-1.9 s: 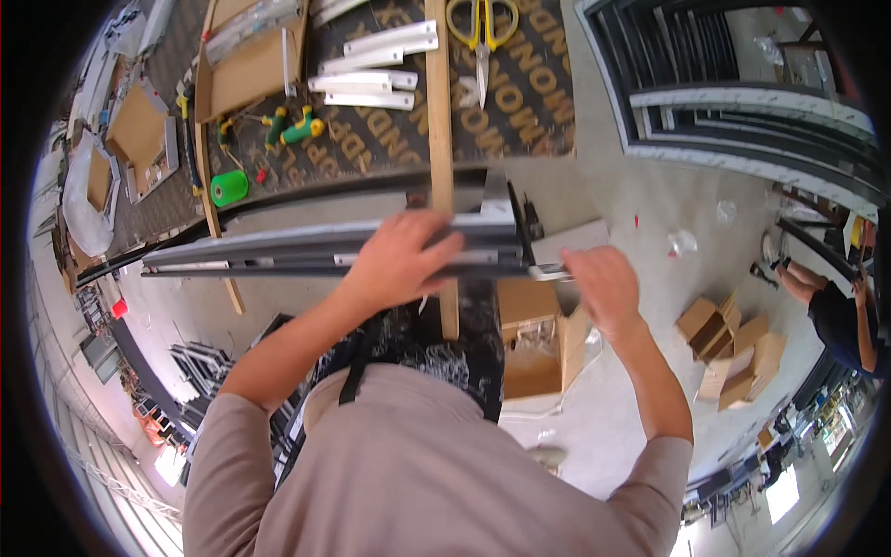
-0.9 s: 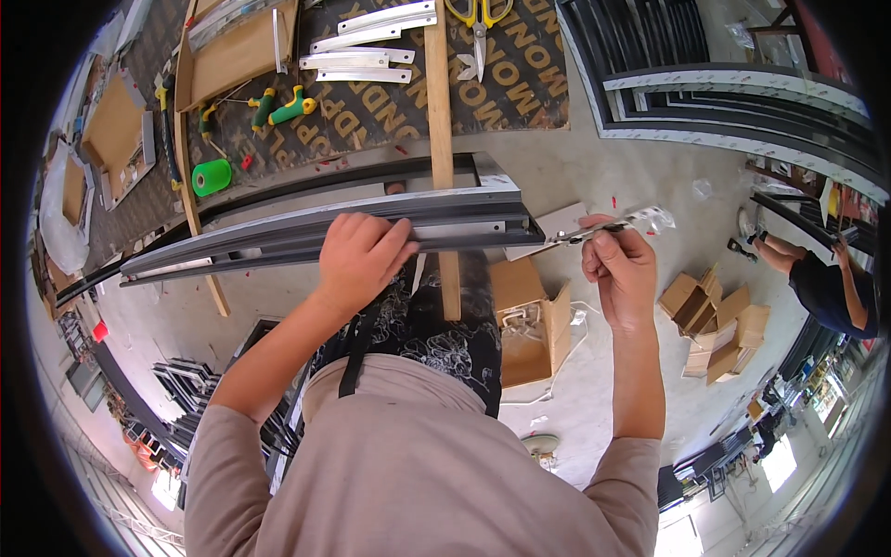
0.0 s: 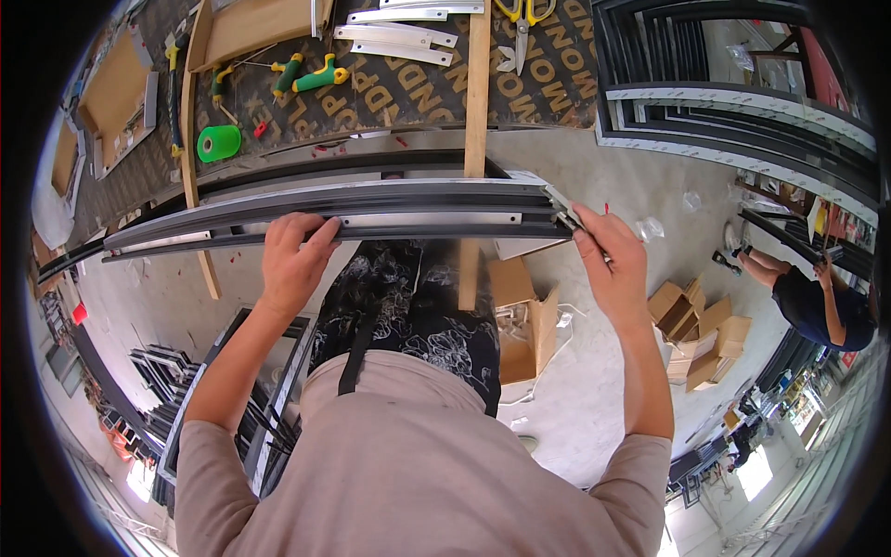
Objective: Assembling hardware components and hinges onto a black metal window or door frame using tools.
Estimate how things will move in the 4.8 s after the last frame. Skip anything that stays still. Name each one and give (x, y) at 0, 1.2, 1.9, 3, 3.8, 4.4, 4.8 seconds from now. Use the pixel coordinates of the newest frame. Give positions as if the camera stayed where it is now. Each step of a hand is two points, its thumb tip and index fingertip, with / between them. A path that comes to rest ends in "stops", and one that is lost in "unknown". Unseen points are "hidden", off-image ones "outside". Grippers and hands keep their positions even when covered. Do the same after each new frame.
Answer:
black metal window frame: (341, 209) (359, 203) (361, 215) (367, 233) (367, 206) (289, 214) (243, 217)
metal corner fitting: (574, 223) (567, 222) (568, 232) (551, 255) (570, 229) (547, 227) (547, 227)
left hand: (334, 244)/(335, 223) (366, 240)/(378, 217) (365, 247)/(381, 231) (355, 268)/(367, 255) (368, 245)/(373, 223) (381, 241)/(381, 219) (393, 237)/(403, 222)
right hand: (578, 237)/(573, 209) (583, 229)/(584, 219) (589, 245)/(595, 231) (570, 256)/(579, 241) (590, 243)/(590, 236) (514, 101)/(513, 89) (284, 86)/(284, 86)

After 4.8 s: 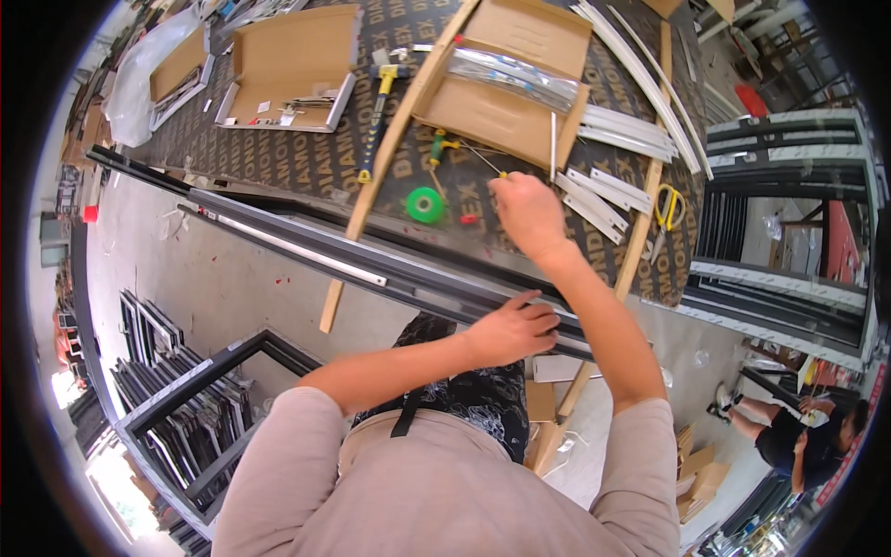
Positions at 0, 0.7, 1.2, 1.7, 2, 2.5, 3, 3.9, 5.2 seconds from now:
black metal window frame: (404, 276) (413, 280) (427, 292) (451, 279) (435, 275) (434, 275) (421, 269) (439, 280) (452, 288)
yellow and black mallet: (377, 117) (377, 117) (423, 115) (673, 426) (677, 421) (656, 395) (654, 351) (629, 320) (635, 193)
left hand: (537, 345)/(549, 337) (554, 353)/(573, 337) (556, 354)/(569, 337) (537, 346)/(550, 330) (528, 341)/(543, 327) (531, 341)/(545, 327) (548, 347)/(556, 331) (387, 297)/(396, 250) (435, 315)/(428, 271)
right hand: (502, 197)/(500, 196) (399, 149)/(402, 142) (411, 143)/(431, 120) (673, 429)/(664, 419) (673, 420)/(660, 411) (650, 409)/(644, 401) (629, 361)/(636, 352) (610, 328)/(618, 326) (628, 217)/(639, 209)

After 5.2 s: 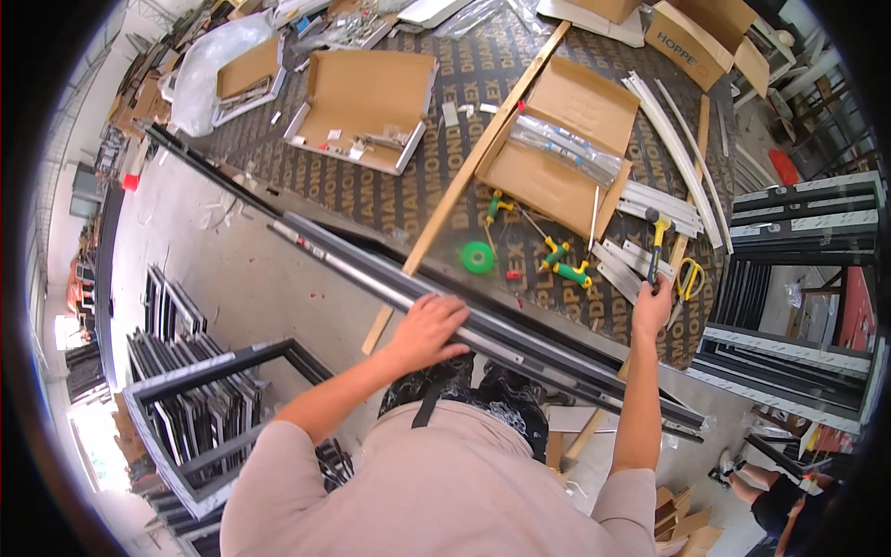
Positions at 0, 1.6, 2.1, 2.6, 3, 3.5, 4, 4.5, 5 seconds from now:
yellow and black mallet: (654, 262) (640, 250) stops
long silver hinge: hidden (513, 168) (540, 226) (559, 259) (527, 262) (509, 270) (507, 269) (513, 267) (523, 258)
clear plastic sleeve: hidden (526, 176) (528, 202) (464, 44) (485, 96) stops
left hand: (466, 350)/(465, 312) (457, 154)/(476, 159) (529, 104)/(553, 121) outside (493, 212)/(508, 199) (479, 230)/(481, 229) (467, 243)/(474, 231) (446, 239)/(463, 224) (469, 246)/(481, 176)
right hand: (646, 283)/(657, 275) (535, 210)/(541, 190) (536, 304)/(532, 279) (551, 321)/(542, 300) (542, 315)/(566, 282) (537, 323)/(558, 289) (549, 318)/(564, 285) (560, 316)/(583, 284) (576, 313)/(596, 287)

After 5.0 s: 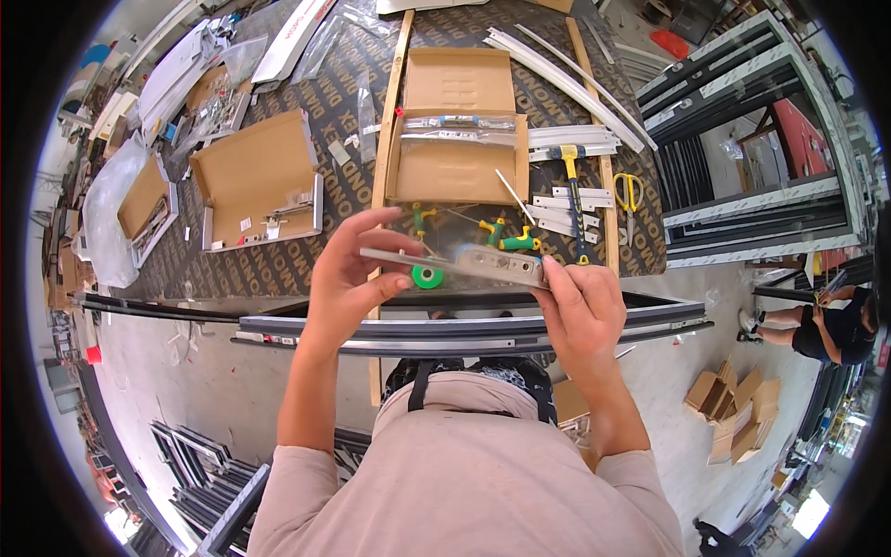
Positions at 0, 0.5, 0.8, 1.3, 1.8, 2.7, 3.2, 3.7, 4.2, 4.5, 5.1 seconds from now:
long silver hinge: (466, 266) (441, 210) (456, 213) (495, 275) (498, 270) (499, 255) (503, 255) (505, 269) (517, 312) (534, 323) (552, 348)
left hand: (413, 281)/(393, 209) (468, 260)/(472, 229) (446, 250)/(465, 232) (476, 275)/(483, 278) (464, 255)/(448, 273) (444, 254)/(437, 262) (446, 252)/(434, 265) (440, 264)/(436, 270) (438, 321)/(449, 309) (451, 329)/(466, 315) (478, 364)/(484, 357)
right hand: (539, 287)/(545, 260) (479, 300)/(491, 253) (467, 333)/(469, 282) (557, 242)/(560, 232) (555, 255)/(563, 273) (558, 233)/(561, 247) (561, 236)/(564, 250) (573, 257)/(573, 268) (592, 325)/(590, 307) (606, 338)/(603, 321) (614, 345)/(615, 336)

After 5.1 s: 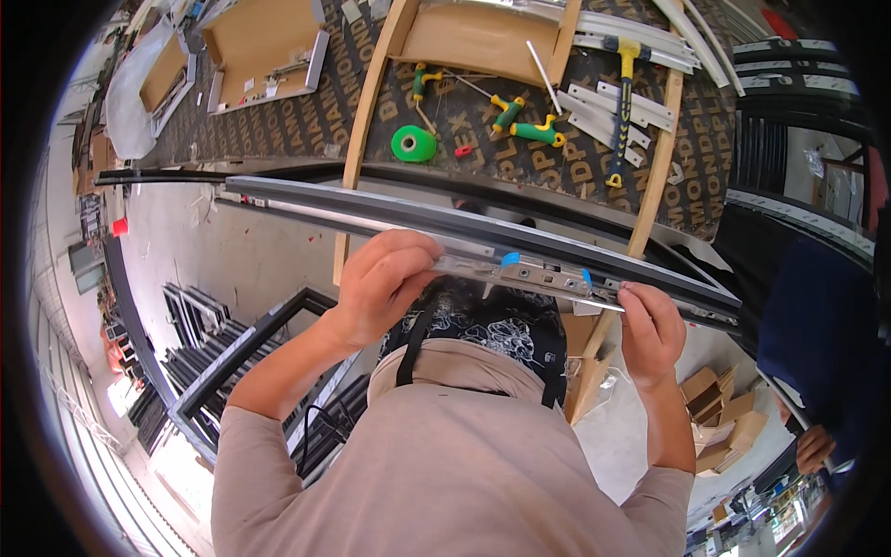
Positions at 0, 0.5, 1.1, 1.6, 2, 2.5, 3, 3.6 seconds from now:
long silver hinge: (529, 277) (527, 285) (543, 279) (537, 289) (534, 300) (533, 300) (538, 303) (542, 287)
left hand: (428, 268)/(427, 260) (461, 276)/(462, 263) (476, 271)/(478, 259) (465, 284)/(473, 262) (453, 292)/(466, 273) (458, 289)/(471, 266) (461, 284)/(471, 264) (461, 281)/(473, 259)
right hand: (618, 304)/(621, 293) (601, 312)/(602, 297) (611, 304)/(615, 293) (613, 317)/(617, 301) (617, 332)/(619, 313) (607, 337)/(612, 316) (627, 340)/(632, 322) (614, 319)/(624, 299)

